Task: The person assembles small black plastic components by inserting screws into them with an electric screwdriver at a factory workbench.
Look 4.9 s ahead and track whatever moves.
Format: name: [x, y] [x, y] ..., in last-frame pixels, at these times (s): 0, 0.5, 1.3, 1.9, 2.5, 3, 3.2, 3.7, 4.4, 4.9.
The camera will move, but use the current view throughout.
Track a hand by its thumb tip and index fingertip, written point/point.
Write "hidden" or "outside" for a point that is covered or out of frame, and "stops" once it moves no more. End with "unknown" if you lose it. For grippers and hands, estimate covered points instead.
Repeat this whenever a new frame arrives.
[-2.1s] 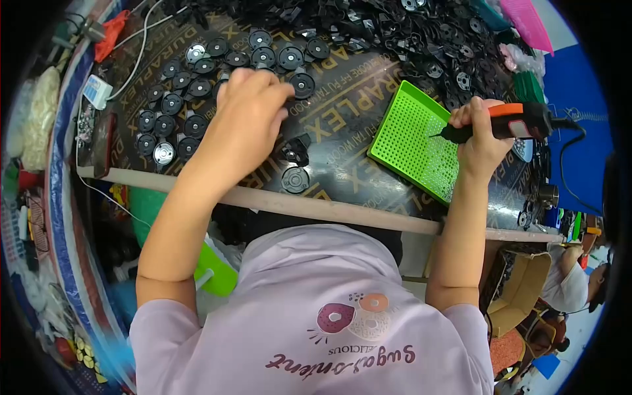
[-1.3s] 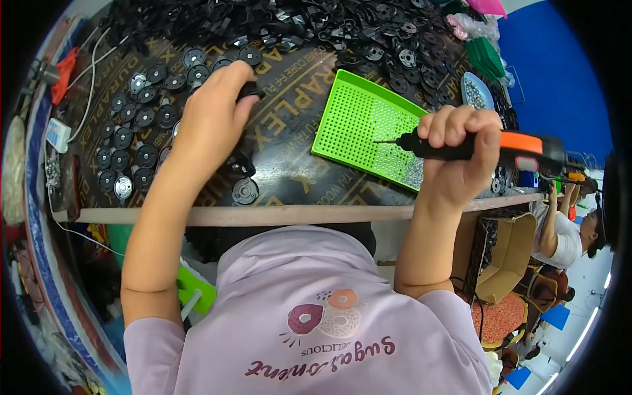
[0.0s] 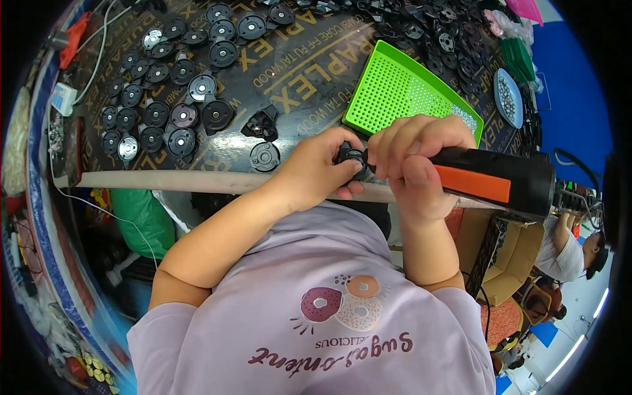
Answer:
black and orange electric screwdriver: [464, 175] [509, 107] [498, 93] [481, 161] [475, 186] [474, 236] [520, 121] [490, 88] [504, 98] [490, 162]
left hand: [357, 166]/[361, 154] [355, 168]/[357, 149] [359, 159]/[363, 146] [362, 154]/[366, 145] [363, 158]/[369, 150] [360, 154]/[361, 144] [359, 164]/[362, 145] [349, 164]/[357, 151] [344, 157]/[355, 145] [355, 152]/[362, 144]
right hand: [383, 168]/[420, 155] [480, 72]/[490, 80] [468, 62]/[472, 70] [433, 142]/[453, 135] [397, 172]/[430, 158] [418, 272]/[428, 209] [496, 88]/[505, 92] [450, 63]/[458, 75] [462, 71]/[476, 77] [445, 156]/[457, 140]

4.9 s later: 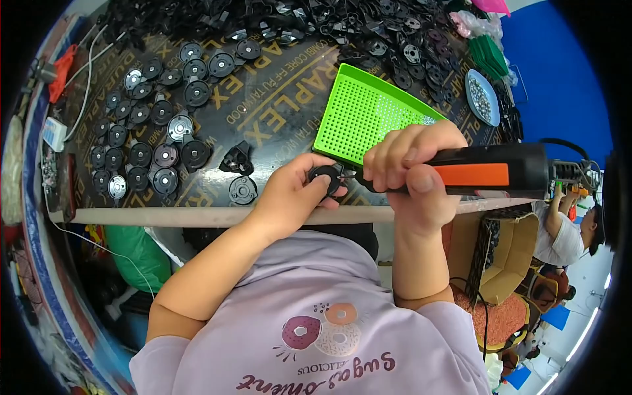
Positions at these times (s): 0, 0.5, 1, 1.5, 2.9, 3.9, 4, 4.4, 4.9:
black and orange electric screwdriver: [454, 172] [436, 200] [455, 235] [492, 208] [459, 95] [448, 188] [445, 189] [439, 205] [487, 167]
round black plastic component: [248, 49] [248, 49] [248, 49] [248, 49] [331, 189] [340, 186] stops
left hand: [330, 178]/[337, 169] [328, 178]/[336, 173] [325, 183]/[331, 170] [202, 249]/[202, 237] [334, 193]/[340, 176] [345, 190]/[347, 175] [346, 189]/[347, 175] [344, 189]/[345, 177] [342, 192]/[343, 178]
right hand: [406, 174]/[419, 155] [355, 203]/[382, 183] [382, 269]/[404, 216] [473, 213]/[469, 190] [415, 79]/[426, 86] [434, 195]/[420, 168] [426, 194]/[417, 168] [370, 217]/[400, 193] [469, 150]/[466, 140]

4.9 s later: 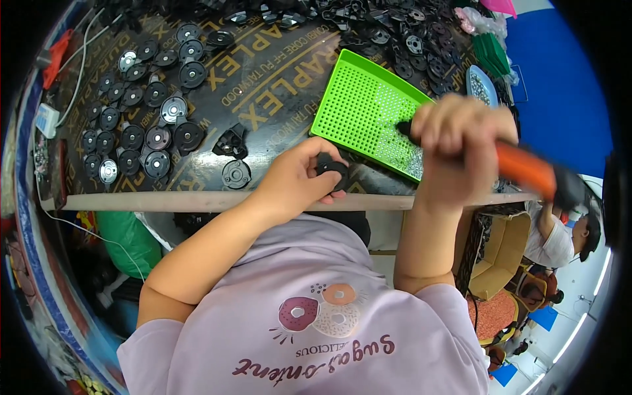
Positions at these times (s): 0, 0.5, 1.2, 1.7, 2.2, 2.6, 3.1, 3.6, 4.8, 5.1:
black and orange electric screwdriver: [489, 158] [464, 94] [464, 168] [450, 186] [445, 199] [473, 98] [463, 91] [472, 154] [470, 209] [477, 100]
left hand: [338, 177]/[338, 163] [334, 175]/[334, 155] [335, 167]/[340, 159] [337, 166]/[340, 160] [336, 165]/[338, 158] [332, 185]/[337, 165] [332, 172]/[339, 160] [337, 165]/[343, 158] [333, 169]/[339, 159] [227, 239]/[231, 232]
right hand: [471, 139]/[468, 130] [429, 68]/[431, 79] [436, 151]/[445, 141] [378, 177]/[410, 163] [392, 236]/[400, 185] [437, 71]/[446, 77] [424, 66]/[430, 76] [463, 140]/[460, 134] [435, 254]/[440, 194] [444, 72]/[453, 81]

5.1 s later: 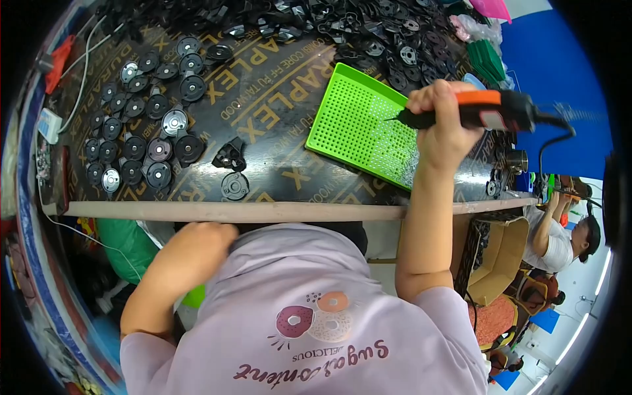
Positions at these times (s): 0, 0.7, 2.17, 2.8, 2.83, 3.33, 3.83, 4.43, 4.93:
black and orange electric screwdriver: [468, 111] [459, 104] [424, 186] [418, 216] [418, 215] [461, 102] [457, 99] [459, 102] [435, 176]
round black plastic component: [218, 53] [218, 53] [317, 186] [317, 186] [318, 186] [316, 187] [321, 182] stops
left hand: [225, 249]/[229, 242] [210, 126]/[210, 120] [323, 187]/[328, 172] [324, 187]/[327, 172] [324, 187]/[328, 171] [318, 191]/[318, 172] [327, 184]/[330, 167] [327, 180]/[330, 170] [330, 179]/[335, 170]
right hand: [436, 83]/[444, 92] [430, 80]/[436, 87] [366, 186]/[393, 167] [336, 217]/[369, 192] [334, 226]/[367, 197] [426, 76]/[433, 85] [421, 75]/[427, 85] [433, 76]/[436, 84] [413, 164]/[408, 157]

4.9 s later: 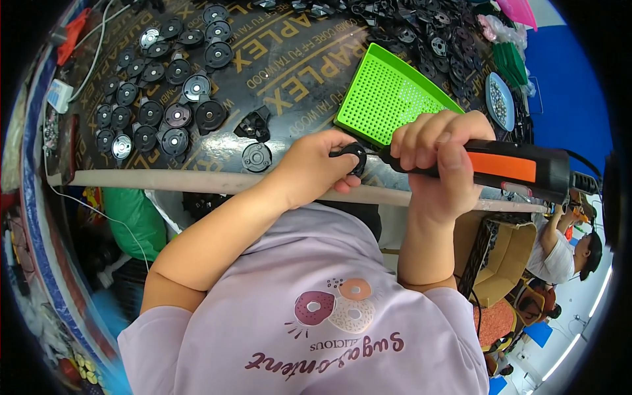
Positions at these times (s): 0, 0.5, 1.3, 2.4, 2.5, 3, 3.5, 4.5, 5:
black and orange electric screwdriver: [474, 163] [466, 175] [495, 133] [482, 173] [476, 173] [465, 173] [489, 195] [480, 119] [480, 122]
round black plastic component: [351, 159] [350, 161] [342, 167] [347, 160] [347, 161] [346, 162] [341, 181] hidden hidden
round black plastic component: [210, 116] [210, 116] [210, 116] [210, 116] [210, 116] [210, 116] [210, 116] [202, 114] [232, 124]
green perforated screw tray: [399, 98] [399, 98] [399, 98] [399, 98] [399, 98] [399, 98] [399, 98] [399, 98] [384, 108]
left hand: [356, 160]/[361, 152] [356, 161]/[362, 154] [348, 173]/[354, 157] [353, 159]/[359, 152] [352, 158]/[360, 152] [353, 160]/[362, 154] [341, 189]/[352, 176] [208, 114]/[190, 100] [238, 128]/[224, 123]
right hand: [456, 148]/[448, 141] [397, 158]/[428, 152] [458, 104]/[471, 109] [457, 164]/[466, 150] [442, 161]/[457, 151] [413, 174]/[437, 157] [481, 216]/[473, 174] [443, 89]/[454, 96] [438, 93]/[450, 102]

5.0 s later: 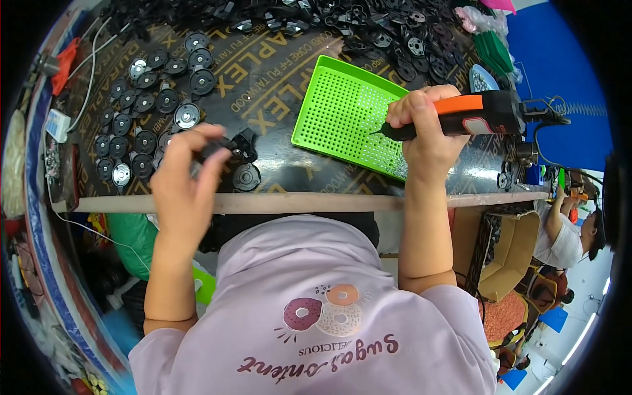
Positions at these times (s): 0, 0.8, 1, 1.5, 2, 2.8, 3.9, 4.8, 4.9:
black and orange electric screwdriver: [454, 116] [432, 176] [421, 172] [418, 185] [425, 204] [442, 103] [421, 177] [445, 95] [445, 94]
round black plastic component: [214, 151] [323, 182] [325, 182] [324, 185] [324, 185] [324, 181] [325, 181] [328, 188] [328, 187]
green perforated screw tray: [355, 118] [342, 115] stops
left hand: [222, 153]/[209, 150] [326, 182]/[332, 169] [327, 182]/[334, 170] [329, 184]/[333, 173] [329, 185]/[331, 171] [327, 179]/[331, 167] [328, 179]/[335, 168] [330, 187]/[329, 174] [330, 186]/[328, 174]
right hand: [407, 94]/[422, 101] [415, 176]/[404, 156] [385, 170]/[386, 154] [350, 180]/[380, 161] [344, 239]/[373, 197] [395, 83]/[411, 86] [352, 184]/[380, 166] [398, 77]/[413, 81] [397, 77]/[412, 81]

